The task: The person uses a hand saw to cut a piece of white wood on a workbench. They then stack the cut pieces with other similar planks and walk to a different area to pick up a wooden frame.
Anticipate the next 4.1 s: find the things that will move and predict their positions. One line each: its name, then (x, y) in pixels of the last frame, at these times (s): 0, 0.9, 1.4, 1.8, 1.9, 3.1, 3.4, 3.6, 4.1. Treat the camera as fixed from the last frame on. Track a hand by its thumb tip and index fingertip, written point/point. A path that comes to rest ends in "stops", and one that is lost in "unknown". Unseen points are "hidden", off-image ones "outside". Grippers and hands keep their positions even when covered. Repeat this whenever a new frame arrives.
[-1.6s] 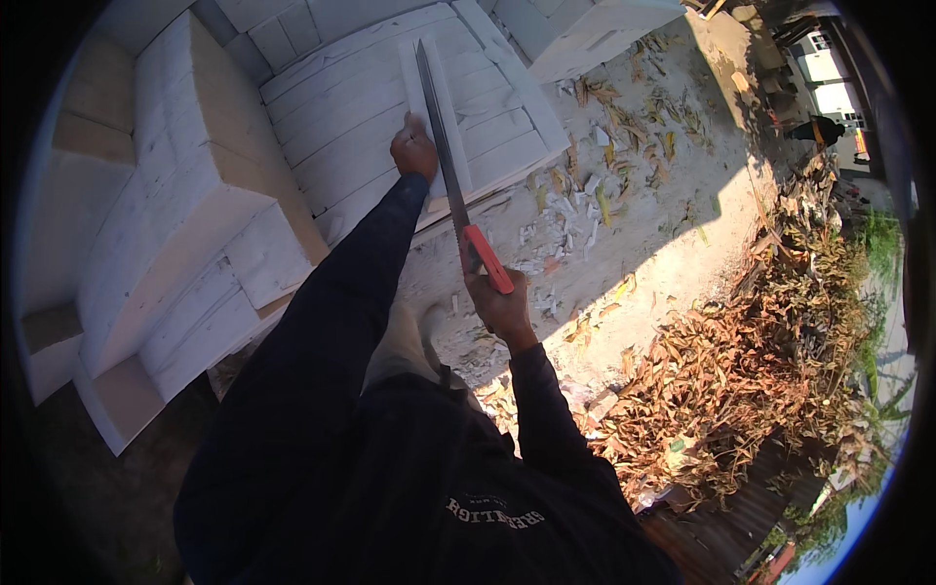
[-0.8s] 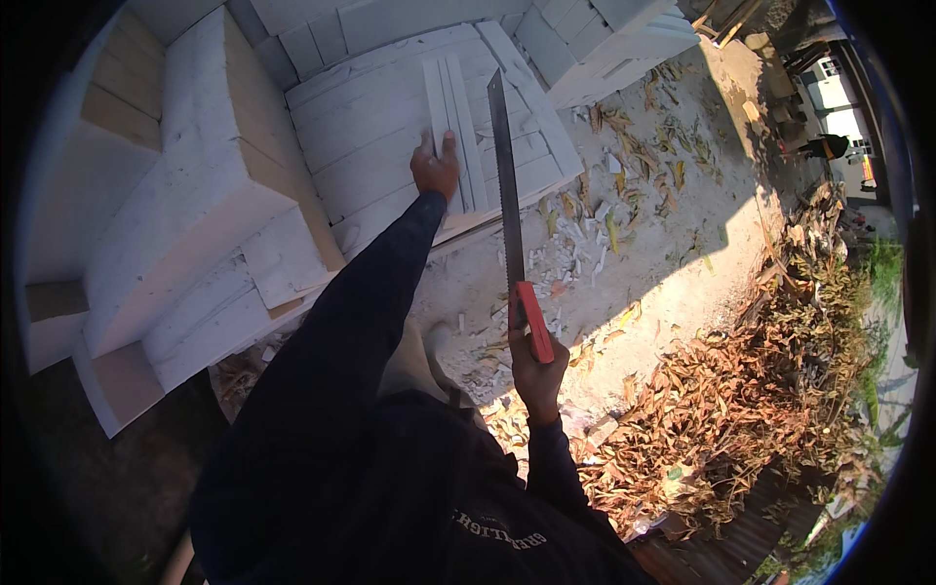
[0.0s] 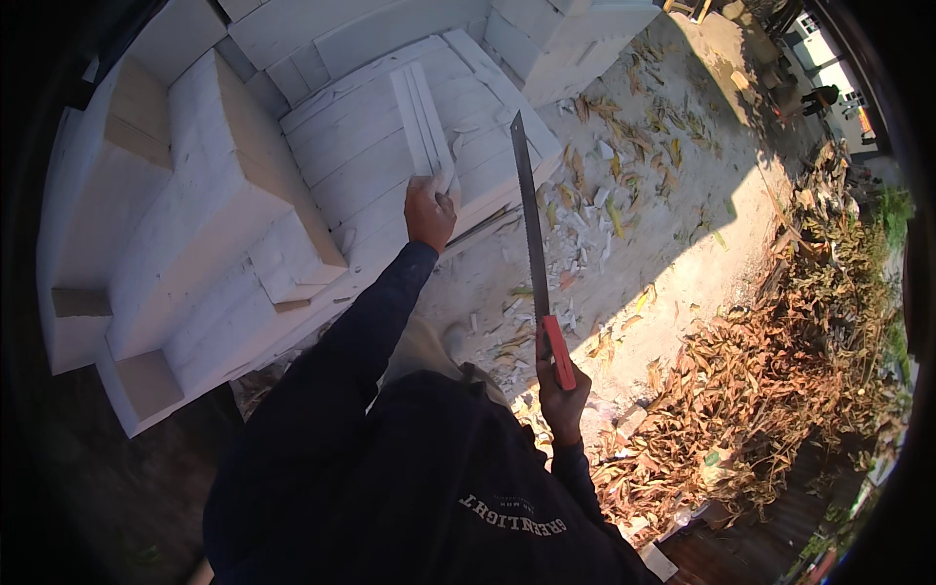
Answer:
hand saw with red handle: (537, 260) (474, 269) (468, 254) (465, 258) (465, 255) (476, 255) (471, 233) (464, 232) (464, 209)
left hand: (449, 198)/(448, 181) (429, 177)/(417, 178) (418, 175)/(414, 172) (417, 175)/(414, 175) (419, 175)/(415, 174) (437, 177)/(423, 181) (434, 178)/(420, 181) (435, 178)/(422, 182) (438, 181)/(427, 186)
right hand: (544, 363)/(548, 367) (501, 369)/(503, 370) (487, 346)/(492, 318) (483, 363)/(490, 316) (482, 365)/(491, 315) (497, 350)/(503, 348) (490, 326)/(494, 318) (491, 324)/(492, 300) (493, 307)/(501, 311)

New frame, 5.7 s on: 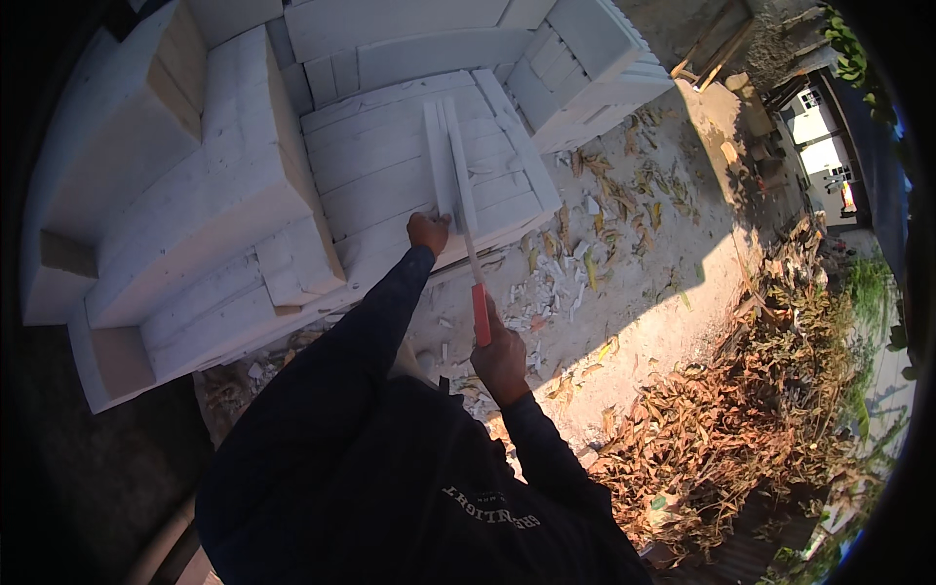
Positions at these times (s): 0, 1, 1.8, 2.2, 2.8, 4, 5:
hand saw with red handle: (468, 241) (476, 210) (471, 213) (472, 190) (470, 190) (574, 265) (476, 171)
white block with a groove: (446, 164) (448, 171) (455, 170) (449, 169) (449, 167) (450, 173) (423, 177)
left hand: (448, 217)/(436, 221) (448, 223)/(438, 221) (449, 226)/(438, 225) (448, 224)/(438, 221) (447, 225)/(438, 223) (435, 123)/(425, 103) (432, 190)/(389, 177)
right hand: (482, 329)/(489, 292) (489, 290)/(497, 296) (477, 287)/(481, 271) (484, 267)/(491, 271) (483, 265)/(488, 269) (558, 339)/(559, 330) (485, 237)/(498, 215)

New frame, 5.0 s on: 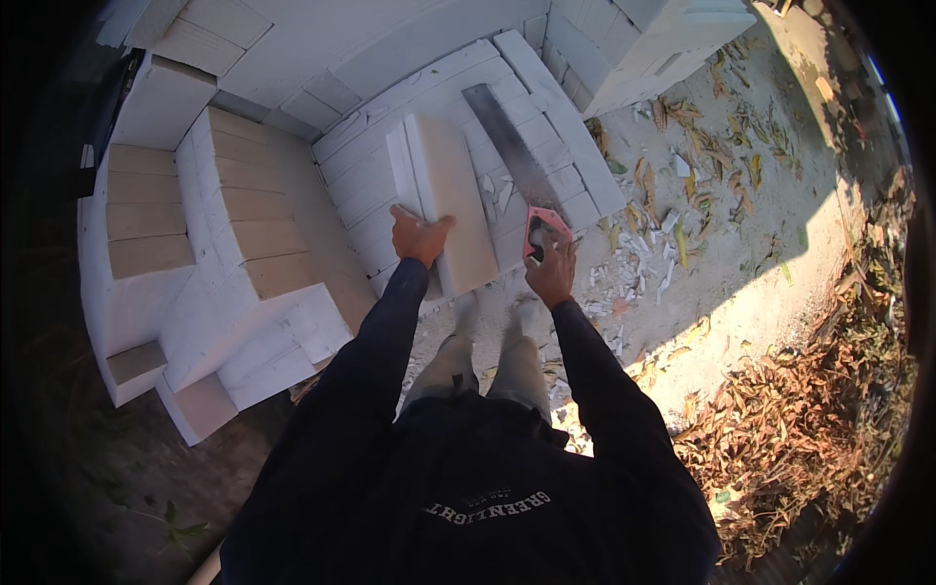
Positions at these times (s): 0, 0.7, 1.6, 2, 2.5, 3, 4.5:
white block with a groove: (443, 202) (568, 300) (664, 418) (658, 374) (670, 348) (655, 311) (518, 231)
left hand: (453, 219)/(405, 208) (552, 322)/(530, 283) (556, 336)/(548, 330) (669, 324)/(679, 342) (693, 320)/(687, 327) (669, 254)/(669, 273) (508, 230)/(484, 214)
right hand: (533, 252)/(546, 225) (613, 350)/(595, 326) (683, 448)/(684, 436) (669, 422)/(660, 393) (678, 382)/(660, 349) (674, 350)/(654, 320) (585, 253)/(562, 251)

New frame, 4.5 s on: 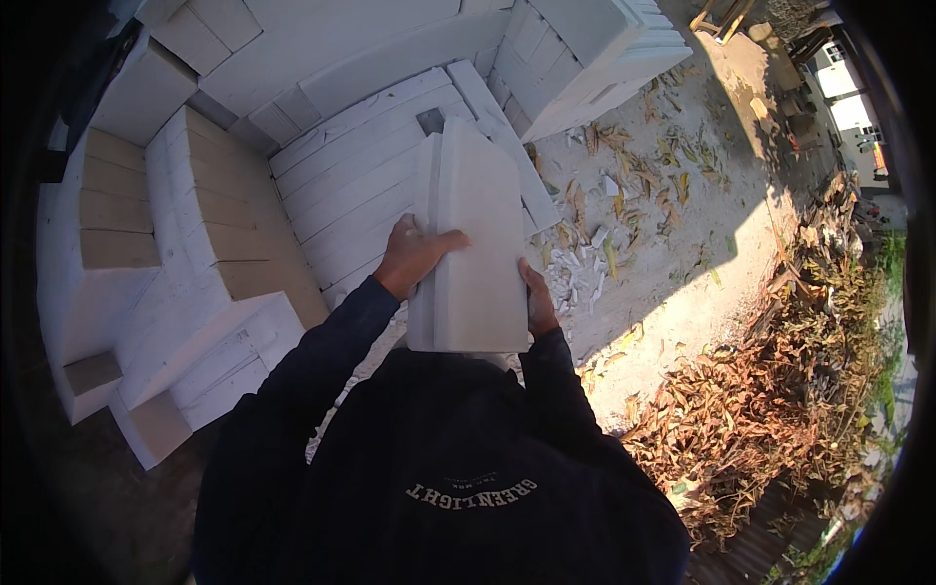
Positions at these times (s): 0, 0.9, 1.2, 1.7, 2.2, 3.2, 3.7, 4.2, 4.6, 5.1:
hand saw with red handle: (431, 123) (466, 188) (468, 189) (412, 328) (408, 354) (415, 340) (405, 338) (404, 337) (425, 326) (545, 356)
white block with a groove: (468, 241) (392, 216) (396, 218) (402, 212) (403, 209) (403, 210) (400, 211) (402, 211) stops
left hand: (464, 237)/(439, 226) (421, 219)/(378, 222) (385, 224)/(379, 217) (390, 217)/(388, 212) (392, 212)/(390, 206) (389, 213)/(395, 213) (390, 215)/(391, 213) (395, 213)/(390, 204) (393, 218)/(377, 200) (408, 204)/(394, 179)
right hand: (526, 260)/(505, 261) (473, 269)/(483, 238) (485, 245)/(490, 227) (483, 383)/(484, 361) (469, 396)/(473, 376) (487, 392)/(488, 372) (467, 383)/(469, 363) (482, 382)/(489, 393) (481, 383)/(486, 376) (536, 375)/(542, 365)

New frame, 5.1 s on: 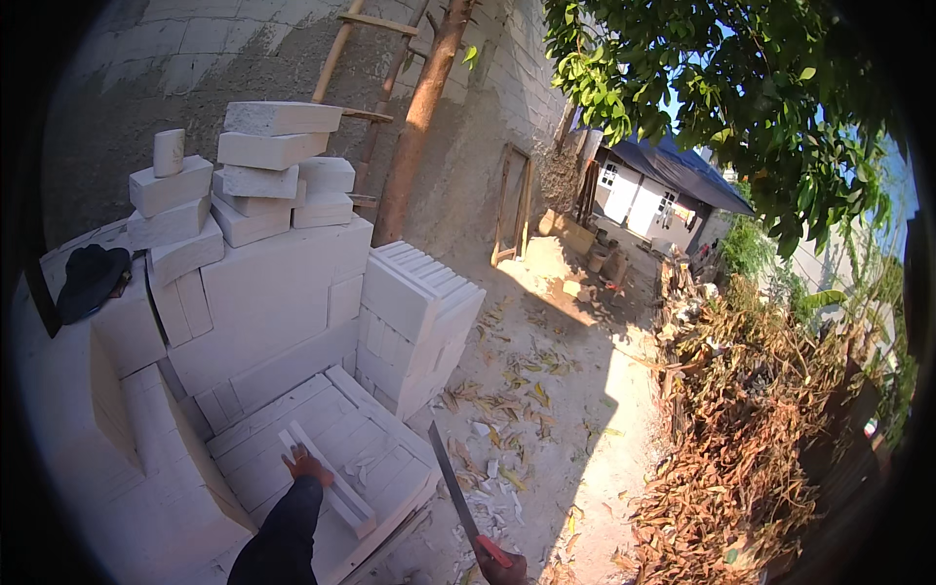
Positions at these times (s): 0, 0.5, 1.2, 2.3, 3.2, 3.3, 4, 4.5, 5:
hand saw with red handle: (462, 509) (471, 497) (481, 493) (430, 468) (344, 460) stops
white block with a groove: (328, 478) (325, 473) (324, 467) (305, 490) (307, 497) (307, 494) (418, 452) (518, 413) (499, 348)
left hand: (327, 473)/(310, 458) (322, 465)/(316, 463) (335, 472)/(321, 463) (308, 490)/(277, 488) (314, 504)/(290, 510) (315, 502)/(289, 507) (391, 462)/(397, 462) (527, 410)/(505, 407) (512, 342)/(490, 342)
right hand: (480, 547)/(481, 540) (488, 530)/(489, 522) (493, 526)/(496, 514) (455, 520)/(456, 501) (397, 505)/(382, 483) (398, 508)/(387, 486) (485, 448)/(464, 455) (564, 444)/(543, 445) (541, 377)/(521, 381)

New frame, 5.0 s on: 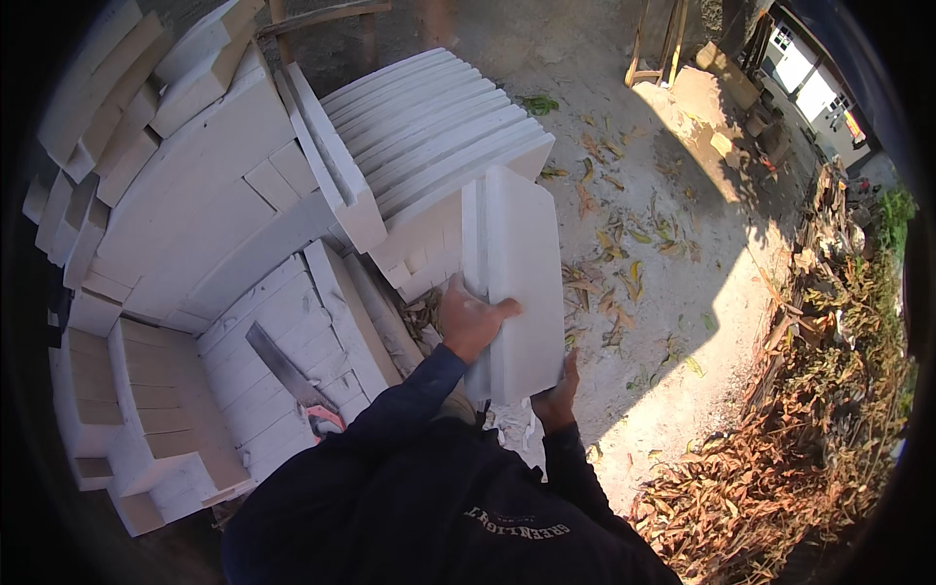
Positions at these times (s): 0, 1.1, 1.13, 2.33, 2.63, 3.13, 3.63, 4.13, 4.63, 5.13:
white block with a groove: (512, 285) (426, 120) (428, 121) (435, 113) (423, 110) (502, 41) (575, 58) (418, 65) (368, 86) (347, 96)
left hand: (516, 303)/(484, 281) (453, 127)/(417, 143) (455, 125)/(419, 142) (442, 301)/(430, 318) (458, 183)/(421, 200) (498, 21)/(453, 26) (583, 36)/(552, 13) (440, 86)/(412, 101) (392, 143)/(397, 148) (406, 130)/(387, 154)
right hand: (575, 352)/(544, 342) (419, 98)/(428, 99) (417, 102)/(427, 97) (433, 105)/(389, 71) (444, 96)/(380, 73) (537, 21)/(515, 26) (624, 65)/(599, 62) (445, 45)/(406, 21) (381, 98)/(359, 112) (353, 94)/(338, 112)

